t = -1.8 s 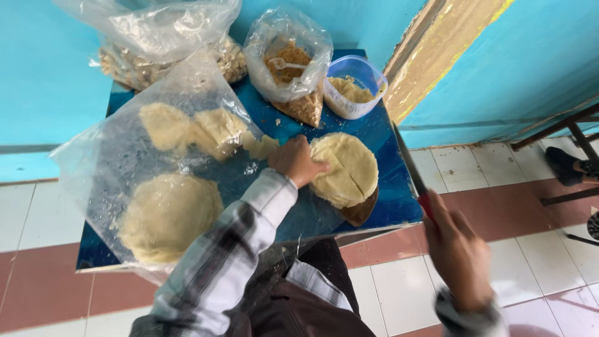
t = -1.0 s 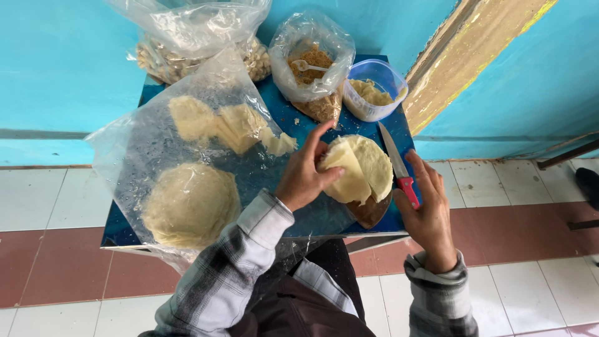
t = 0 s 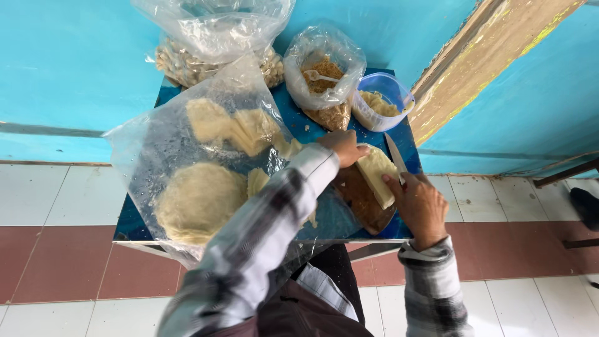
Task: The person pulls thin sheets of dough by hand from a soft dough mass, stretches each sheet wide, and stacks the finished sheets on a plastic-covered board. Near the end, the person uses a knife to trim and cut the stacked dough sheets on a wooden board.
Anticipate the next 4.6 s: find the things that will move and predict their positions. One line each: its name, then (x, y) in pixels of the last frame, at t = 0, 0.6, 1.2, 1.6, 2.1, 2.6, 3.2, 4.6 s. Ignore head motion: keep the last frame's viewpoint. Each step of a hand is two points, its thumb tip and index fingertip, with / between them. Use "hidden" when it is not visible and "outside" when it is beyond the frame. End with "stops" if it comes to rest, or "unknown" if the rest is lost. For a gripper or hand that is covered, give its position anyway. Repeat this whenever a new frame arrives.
red-handled knife: (400, 163) (400, 163) (400, 163) (405, 182) (381, 187) (374, 188) (367, 183) (407, 186)
half-round stack of dough sheets: (378, 175) (383, 176) (362, 173) (370, 174) (364, 180) (366, 182) (368, 177) (359, 169)
left hand: (371, 150)/(354, 144) (374, 156)/(383, 139) (347, 180)/(335, 163) (356, 196)/(358, 188) (353, 167)/(370, 159) (351, 192)/(372, 177) (355, 188)/(375, 173) (351, 171)/(338, 148)
right hand: (386, 177)/(401, 177) (379, 181)/(396, 164) (372, 168)/(377, 158) (407, 201)/(417, 186) (381, 221)/(388, 193) (384, 226)/(382, 192) (364, 208)/(374, 179) (374, 170)/(386, 156)

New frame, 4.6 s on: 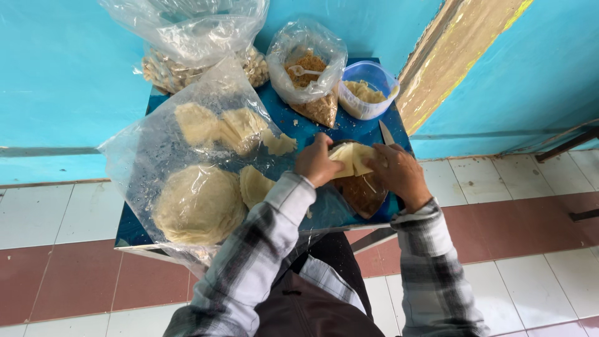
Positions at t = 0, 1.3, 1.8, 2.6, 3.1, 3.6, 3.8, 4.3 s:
half-round stack of dough sheets: (256, 186) (256, 186) (256, 186) (256, 186) (262, 204) (321, 195) (333, 186) (357, 158)
half-round stack of dough sheets: (352, 159) (323, 176) (271, 163) (217, 181) (229, 175) (305, 178) (296, 169) (282, 170)
left hand: (345, 163)/(330, 141) (325, 154)/(330, 160) (253, 162)/(271, 147) (221, 183)/(221, 152) (231, 175)/(233, 148) (310, 178)/(309, 152) (290, 168)/(289, 149) (352, 158)/(342, 156)
right hand: (367, 159)/(378, 144) (327, 167)/(327, 148) (288, 200)/(300, 180) (278, 181)/(253, 166) (287, 192)/(267, 174) (367, 193)/(346, 165) (373, 185)/(359, 158) (374, 150)/(374, 146)

